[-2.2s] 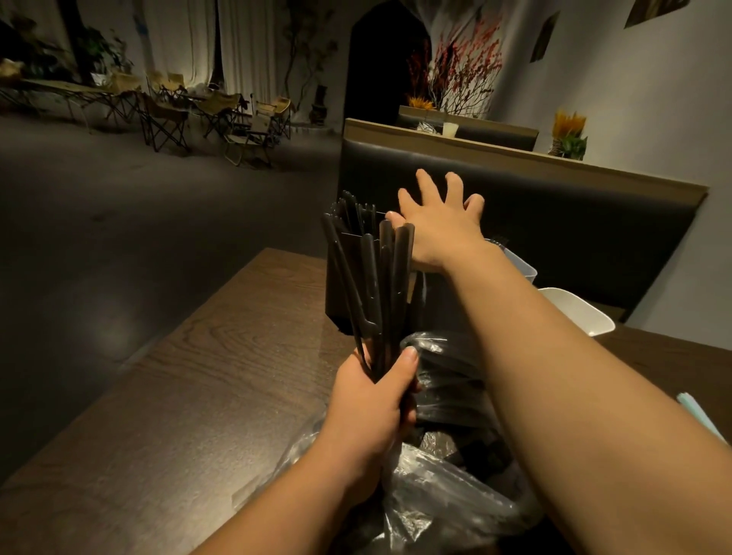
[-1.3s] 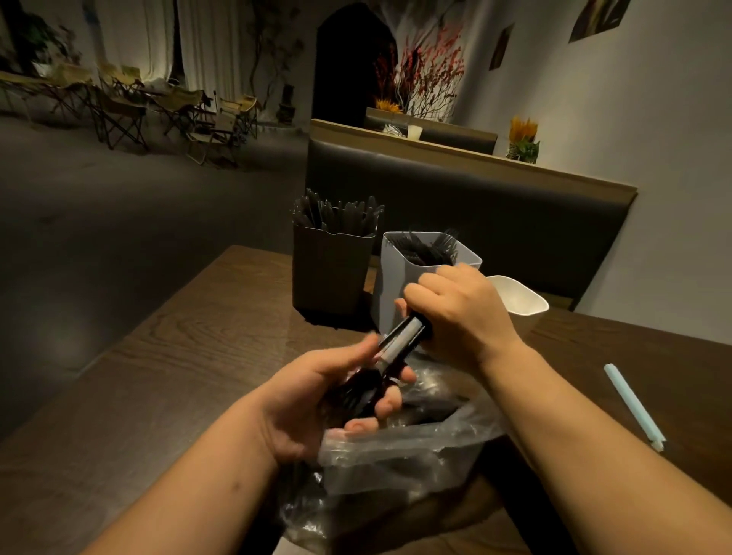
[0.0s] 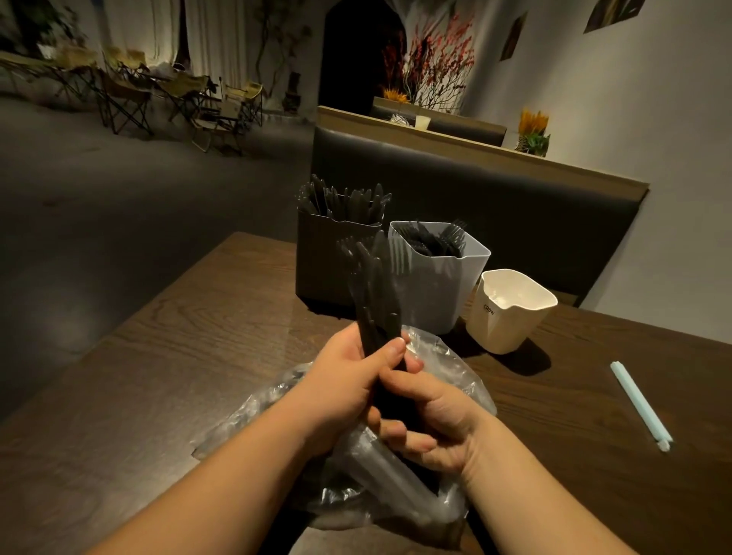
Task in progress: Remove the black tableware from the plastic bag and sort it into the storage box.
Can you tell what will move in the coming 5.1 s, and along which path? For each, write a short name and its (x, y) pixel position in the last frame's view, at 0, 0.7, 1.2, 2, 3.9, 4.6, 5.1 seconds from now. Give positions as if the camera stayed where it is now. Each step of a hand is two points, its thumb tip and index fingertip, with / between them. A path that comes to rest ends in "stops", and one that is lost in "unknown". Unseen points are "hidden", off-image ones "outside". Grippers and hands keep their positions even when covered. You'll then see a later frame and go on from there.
bunch of black plastic cutlery, mostly knives: (381, 326) (364, 309) (389, 318) (370, 328) (377, 328) (395, 331) (402, 338)
black plastic fork: hidden hidden hidden (430, 324) (510, 207) hidden hidden
black plastic fork: hidden hidden hidden hidden hidden (390, 294) (424, 269)
left hand: (399, 341)/(407, 342) (388, 325)/(397, 323) (412, 341)/(415, 338) (390, 338)/(396, 334) (363, 317)/(397, 335) (401, 340)/(416, 344) (404, 340)/(411, 359)
right hand: (376, 377)/(353, 382) (397, 315)/(365, 328) (415, 275)/(404, 266) (449, 257)/(439, 263) (547, 157)/(520, 169) (398, 238)/(392, 237) (476, 195)/(473, 193)

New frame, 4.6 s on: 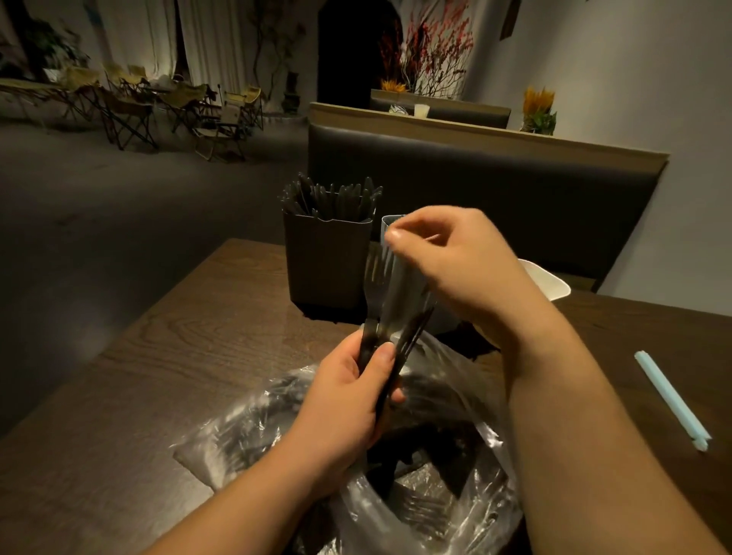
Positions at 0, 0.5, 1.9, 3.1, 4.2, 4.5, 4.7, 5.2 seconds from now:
bunch of black plastic cutlery, mostly knives: (387, 338) (394, 344) (345, 320) (392, 309) (412, 128) (375, 159) (366, 173) hidden
black plastic fork: (377, 298) (414, 266) hidden hidden hidden hidden hidden hidden
left hand: (393, 346)/(410, 350) (396, 346)/(405, 367) (372, 321)/(379, 327) (405, 367)/(391, 383) (349, 324)/(334, 319) (335, 315)/(325, 317) (337, 317)/(327, 319) (352, 325)/(341, 325)
right hand: (382, 235)/(376, 234) (467, 180)/(462, 179) (379, 252)/(372, 258) (413, 212)/(401, 263) (417, 100)/(418, 81) (378, 136)/(376, 115) (367, 163)/(392, 91) (336, 220)/(337, 157)

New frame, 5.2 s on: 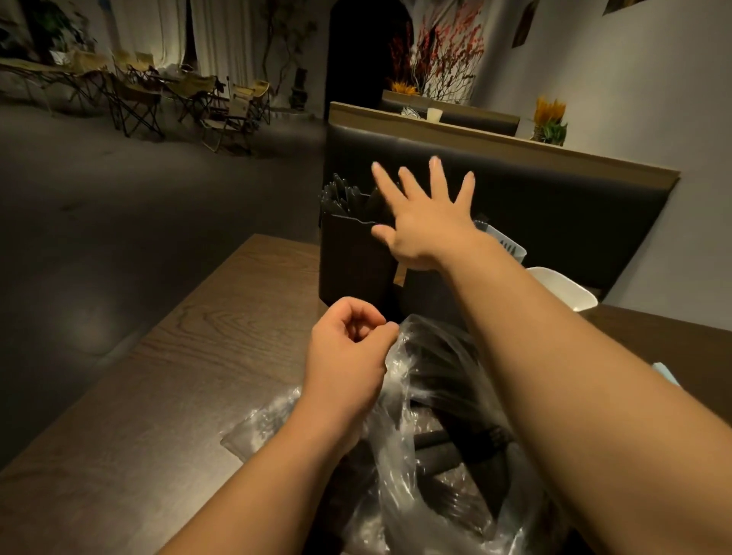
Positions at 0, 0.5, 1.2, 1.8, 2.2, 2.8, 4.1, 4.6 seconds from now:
clear plastic bag: (417, 452) (433, 460) (410, 455) (433, 446) (476, 438) (455, 469) stops
small bunch of black plastic forks: hidden (438, 454) (409, 464) (455, 408) (511, 409) (504, 358) (528, 373) (481, 345)
black plastic knife: hidden hidden hidden hidden hidden (446, 339) (446, 315) (389, 208)
black plastic fork: hidden hidden hidden hidden hidden hidden (554, 337) (501, 315)
left hand: (399, 326)/(391, 325) (433, 409)/(453, 407) (397, 501)/(389, 425) (475, 419)/(470, 365) (462, 449)/(477, 344) (451, 352)/(462, 333) (442, 382)/(460, 364) (389, 248)/(415, 241)
right hand: (376, 222)/(381, 160) (458, 446)/(453, 418) (434, 483)/(417, 446) (450, 417)/(441, 400) (521, 437)/(509, 437) (500, 414)/(482, 408) (517, 360)/(470, 352) (463, 328)/(436, 330)

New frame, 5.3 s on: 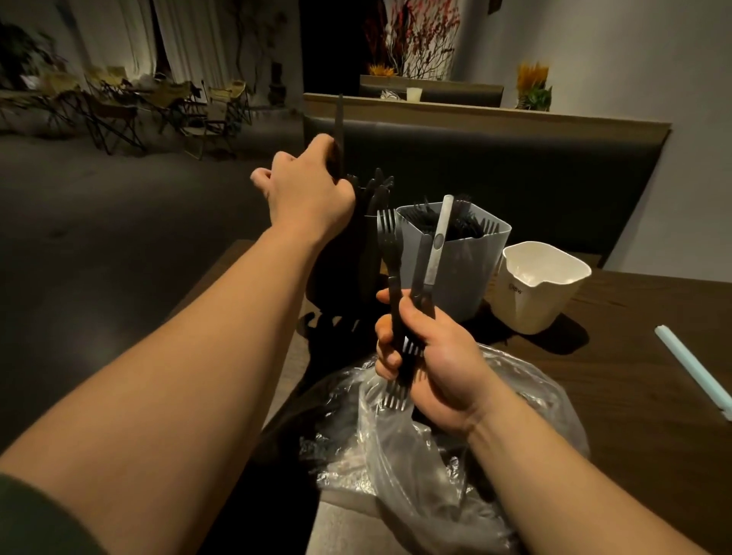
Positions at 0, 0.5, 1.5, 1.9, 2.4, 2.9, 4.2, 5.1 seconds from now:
small bunch of black plastic forks: (412, 303) (419, 311) (346, 317) (319, 314) (329, 337) (402, 344) (556, 145) hidden
black plastic fork: (430, 280) (438, 293) (471, 249) (437, 295) (443, 285) (436, 366) hidden hidden
left hand: (341, 178)/(335, 151) (378, 233)/(386, 250) (376, 312)/(378, 312) (319, 287)/(335, 305) (294, 282)/(329, 293) (410, 319)/(429, 341) (454, 367)/(448, 375) (450, 404)/(444, 406)
right hand: (395, 299)/(372, 300) (411, 295)/(378, 289) (444, 271)/(429, 278) (443, 281)/(456, 285) (490, 235)/(489, 230) (425, 288)/(413, 285) (596, 112)/(630, 85) (481, 239)/(479, 212)

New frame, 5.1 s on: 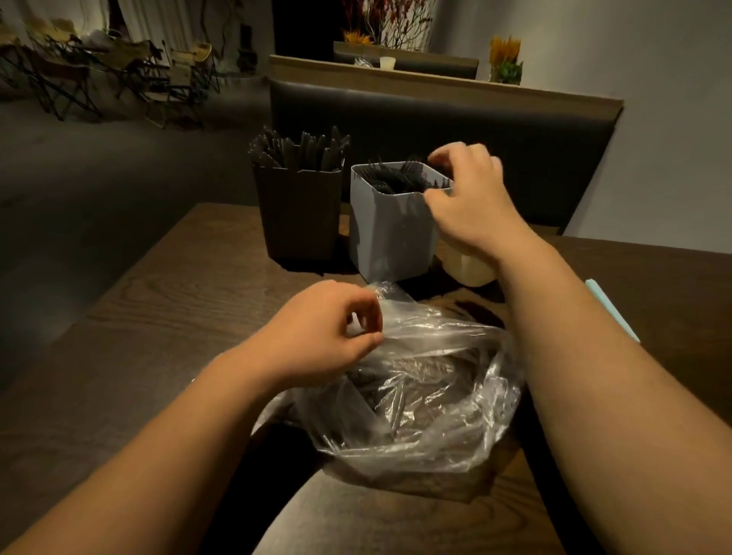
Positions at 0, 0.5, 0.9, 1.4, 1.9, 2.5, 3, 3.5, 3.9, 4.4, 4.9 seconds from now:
clear plastic bag: (400, 389) (377, 377) (379, 360) (382, 362) (392, 368) (407, 382) (407, 364) (410, 369) (411, 354) (410, 359) (413, 369)
thick bunch of mixed black plastic cutlery: hidden (360, 344) (357, 333) (370, 344) (380, 358) (384, 370) (403, 337) (396, 346) (392, 334) (401, 334) (398, 370)
left hand: (390, 334)/(383, 334) (344, 399)/(354, 284) (312, 339)/(347, 269) (331, 337)/(350, 275) (327, 339)/(369, 299) (338, 405)/(367, 329) (348, 343)/(364, 299) (341, 334)/(375, 315) (326, 333)/(355, 300) (330, 335)/(349, 309) (343, 363)/(350, 336)
right hand: (424, 191)/(424, 166) (376, 376)/(371, 287) (380, 346)/(382, 324) (383, 357)/(356, 304) (392, 363)/(360, 329) (401, 383)/(382, 360) (418, 349)/(395, 319) (404, 363)/(394, 340) (410, 350)/(387, 307) (407, 358)/(398, 325) (403, 398)/(380, 343)

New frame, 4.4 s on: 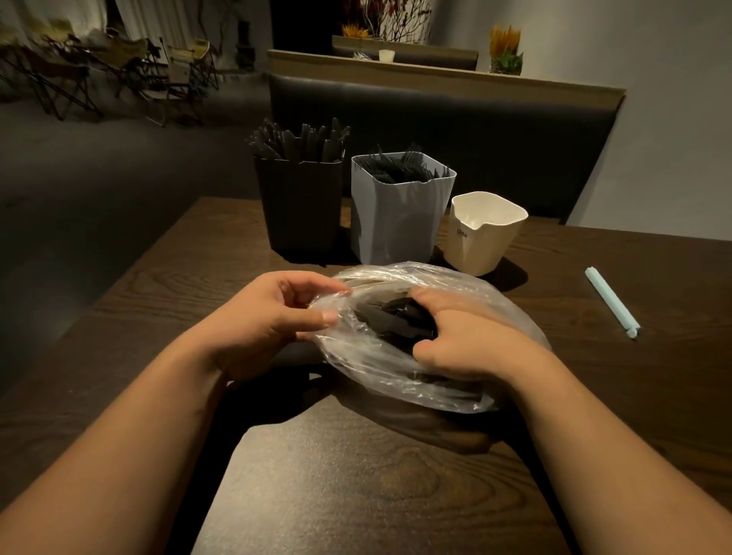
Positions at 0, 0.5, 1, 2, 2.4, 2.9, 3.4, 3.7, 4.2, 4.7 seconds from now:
clear plastic bag: (412, 343) (415, 354) (416, 359) (396, 346) (390, 332) (386, 331) (372, 353) (370, 344) (374, 323) (320, 318)
thick bunch of mixed black plastic cutlery: (403, 320) (400, 356) (399, 351) (415, 302) (474, 251) (481, 242) (480, 250) (460, 268) (489, 231) (409, 236)
left hand: (334, 321)/(352, 296) (347, 349)/(353, 323) (339, 353)/(358, 326) (351, 322)/(364, 299) (331, 320)/(344, 290) (380, 306)/(394, 281) (381, 387)/(389, 327) (381, 354)/(340, 336) (384, 330)/(345, 319) (401, 330)/(374, 238)
right hand: (409, 344)/(400, 312) (406, 383)/(383, 331) (421, 381)/(400, 347) (388, 329)/(388, 294) (431, 233)/(433, 235) (443, 219)/(450, 231) (442, 235)/(447, 238) (424, 257)/(428, 252) (458, 196)/(463, 202) (373, 212)/(376, 215)

